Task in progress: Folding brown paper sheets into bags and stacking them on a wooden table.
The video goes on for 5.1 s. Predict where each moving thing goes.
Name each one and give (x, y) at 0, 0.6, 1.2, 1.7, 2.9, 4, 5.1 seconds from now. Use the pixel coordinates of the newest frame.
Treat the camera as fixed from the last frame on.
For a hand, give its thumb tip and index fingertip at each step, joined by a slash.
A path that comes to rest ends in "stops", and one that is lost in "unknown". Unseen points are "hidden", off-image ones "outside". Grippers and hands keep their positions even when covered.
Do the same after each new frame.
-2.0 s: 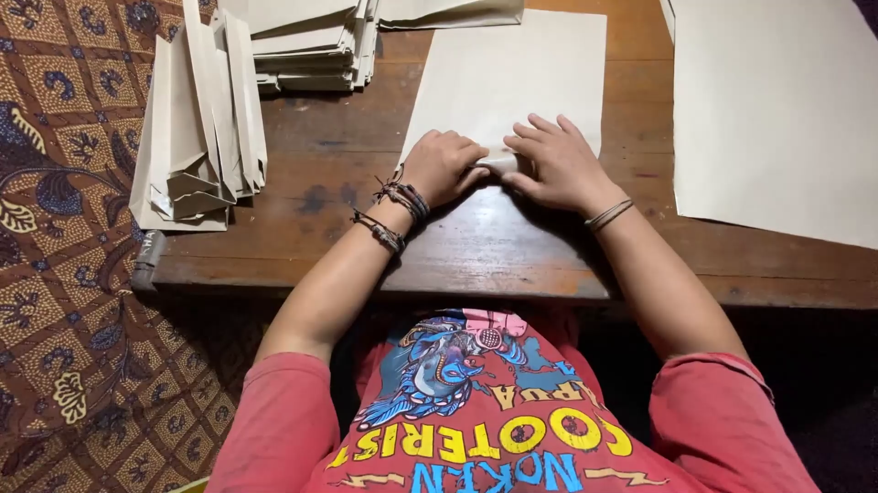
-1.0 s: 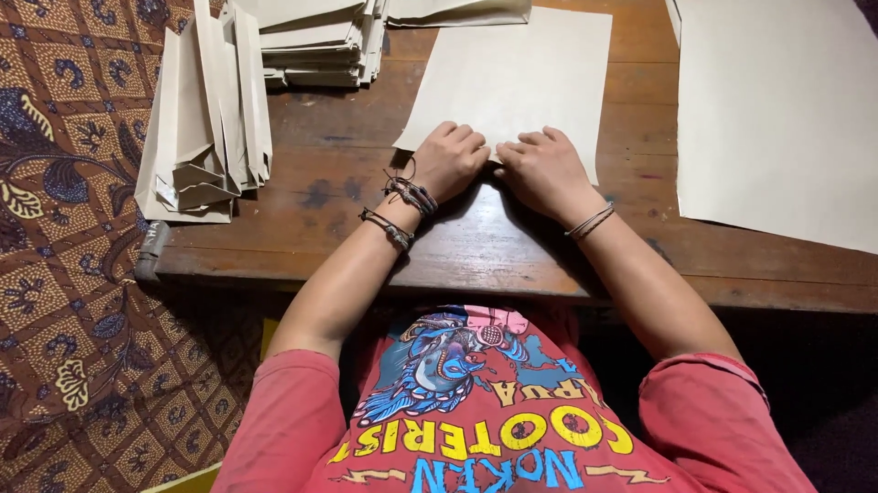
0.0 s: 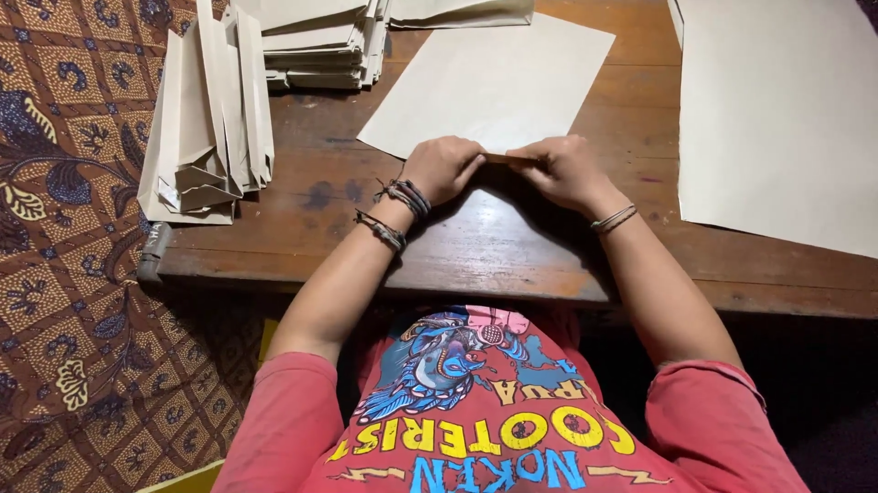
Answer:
light brown paper sheet: (491, 93) (488, 104) (497, 105) (495, 108) (538, 115) (518, 126) (510, 128)
left hand: (482, 159)/(480, 159) (493, 158)/(489, 168) (498, 154)/(491, 163) (499, 153)/(491, 161) (491, 138)/(474, 136) (508, 161)/(482, 154) (498, 153)/(481, 151)
right hand: (516, 168)/(506, 157) (508, 155)/(502, 159) (509, 155)/(513, 166) (505, 163)/(510, 174) (507, 165)/(519, 169) (504, 175)/(509, 175) (516, 172)/(516, 176)

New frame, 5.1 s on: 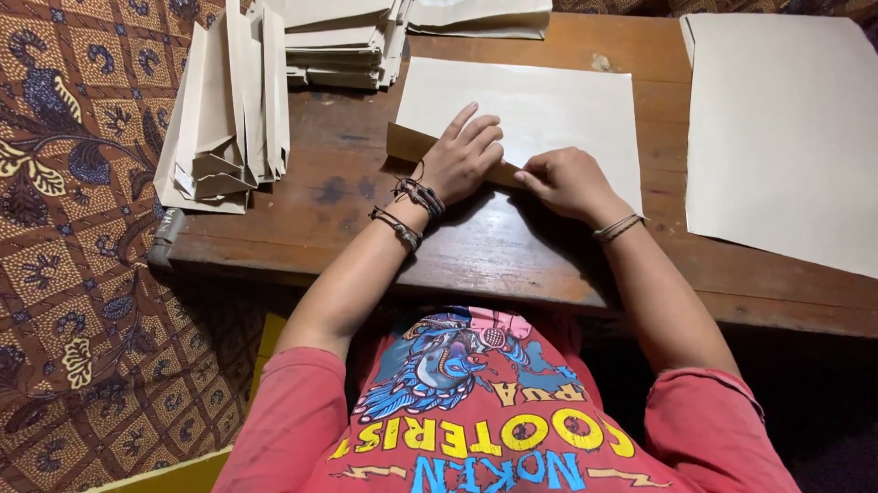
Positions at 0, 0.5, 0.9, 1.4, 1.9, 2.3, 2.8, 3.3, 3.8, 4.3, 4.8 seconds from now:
light brown paper sheet: (521, 133) (540, 133) (535, 132) (529, 129) (531, 125) (530, 127) (525, 124) (525, 123) (523, 126) (519, 128) (512, 133)
left hand: (508, 157)/(492, 154) (502, 156)/(488, 152) (509, 164)/(495, 159) (521, 176)/(506, 167) (523, 177)/(513, 169) (520, 176)/(511, 170) (517, 172)/(508, 168) (521, 179)/(509, 174) (530, 187)/(522, 177) (525, 177)/(513, 174) (520, 173)/(508, 168)
right hand: (525, 177)/(525, 180) (533, 191)/(532, 194) (525, 188)/(524, 195) (524, 186)/(522, 196) (531, 183)/(527, 195) (528, 186)/(526, 197) (531, 183)/(530, 193) (532, 187)/(531, 198) (537, 188)/(538, 204) (532, 186)/(535, 201) (524, 194)/(537, 210)

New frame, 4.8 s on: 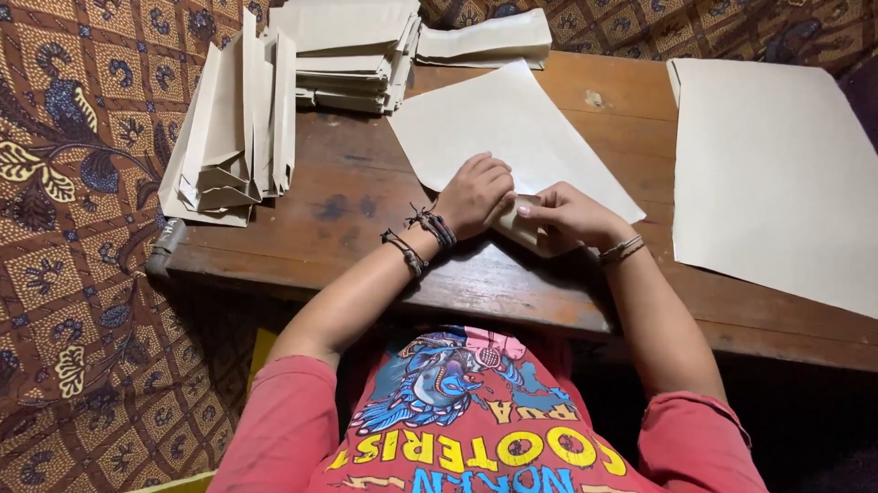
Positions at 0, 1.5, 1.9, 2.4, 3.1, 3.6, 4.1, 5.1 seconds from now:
light brown paper sheet: (512, 159) (531, 174) (523, 168) (522, 158) (540, 157) stops
left hand: (518, 197)/(506, 192) (511, 180)/(514, 147) (509, 186)/(503, 187) (503, 183)/(493, 182) (502, 180)/(493, 174) (512, 184)/(495, 182) (511, 185)/(496, 180) (522, 201)/(509, 197)
right hand: (521, 217)/(534, 233) (509, 211)/(546, 217) (505, 218)/(524, 235) (506, 216)/(537, 226) (520, 204)/(535, 219) (524, 211)/(523, 221) stops

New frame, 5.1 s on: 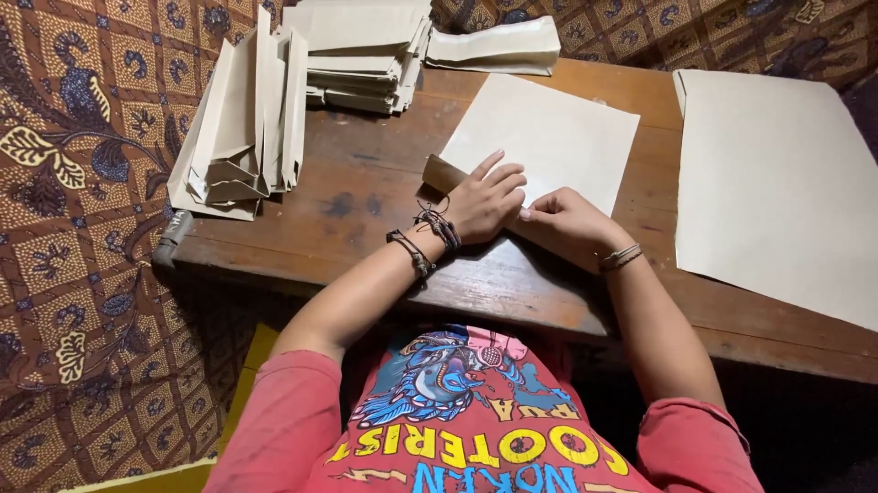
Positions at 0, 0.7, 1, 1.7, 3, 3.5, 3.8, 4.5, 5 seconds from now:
light brown paper sheet: (538, 162) (530, 161) (528, 163) (517, 153) (535, 156) (556, 171) stops
left hand: (524, 205)/(512, 201) (516, 198)/(512, 194) (521, 204)/(515, 198) (508, 179)/(500, 179) (488, 153)/(481, 160) (503, 168)/(503, 169) (502, 172)/(507, 172) (510, 183)/(514, 146) (510, 169)/(503, 172)
right hand: (530, 218)/(529, 231) (531, 216)/(530, 231) (531, 216)/(532, 234) (530, 204)/(527, 208) (517, 213)/(531, 209) (530, 221)/(532, 219) (522, 213)/(530, 217) (531, 216)/(530, 214) (522, 216)/(520, 208)

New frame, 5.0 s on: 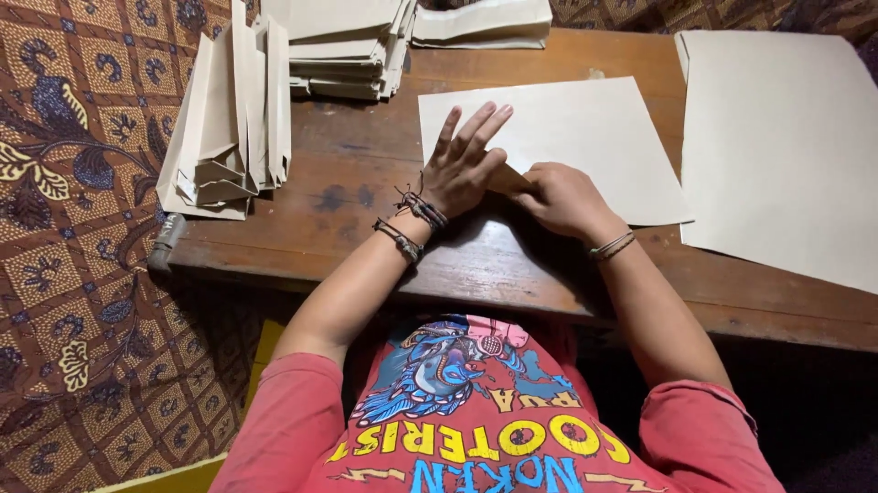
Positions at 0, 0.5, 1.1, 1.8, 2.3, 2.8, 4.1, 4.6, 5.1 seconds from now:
light brown paper sheet: (549, 151) (555, 157) (550, 159) (557, 149) (558, 150) (551, 149) (534, 148) stops
left hand: (504, 152)/(497, 156) (514, 162)/(510, 155) (523, 180)/(509, 172) (522, 179)/(509, 176) (515, 177)/(506, 173) (517, 184)/(505, 179) (515, 186)/(506, 183) (516, 182)/(506, 181) (524, 190)/(513, 185)
right hand: (520, 199)/(518, 192) (528, 190)/(518, 185) (522, 196)/(525, 197) (530, 194)/(529, 197) (526, 196)/(526, 197) (536, 195)/(536, 199) (541, 202)/(539, 215) stops

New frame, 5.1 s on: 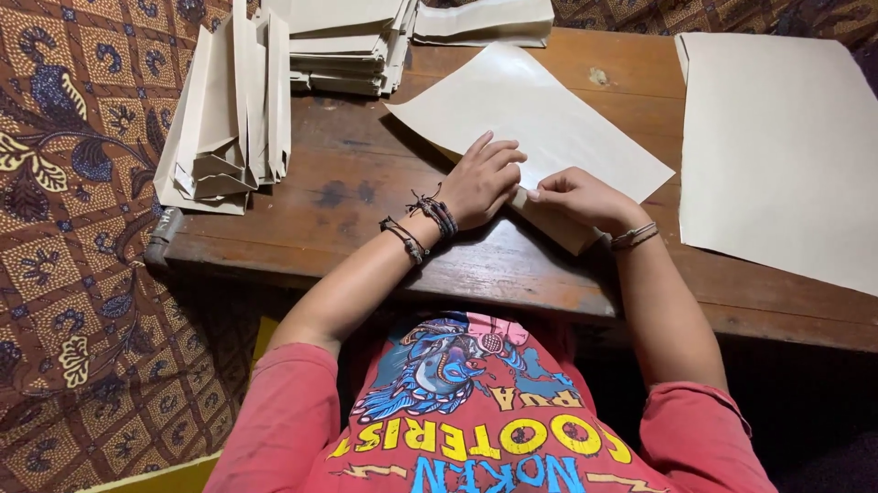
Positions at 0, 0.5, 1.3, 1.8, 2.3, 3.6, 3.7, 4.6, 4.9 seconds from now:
light brown paper sheet: (528, 144) (537, 140) (536, 146) (539, 151) (544, 148) (556, 142) (558, 141) (567, 147) (570, 145)
left hand: (523, 188)/(512, 183) (527, 193)/(515, 188) (519, 181)/(507, 183) (519, 179)/(509, 183) (524, 184)/(512, 184) (510, 160)/(501, 168) (502, 151)/(495, 161) (518, 172)/(502, 171) (512, 166)/(497, 164)
right hand: (537, 194)/(543, 215) (527, 194)/(539, 214) (525, 188)/(520, 208) (530, 186)/(531, 208) (531, 177)/(539, 203) (515, 197)/(517, 197) (515, 206)/(526, 202) (525, 209)/(527, 212) (528, 206)/(528, 208)

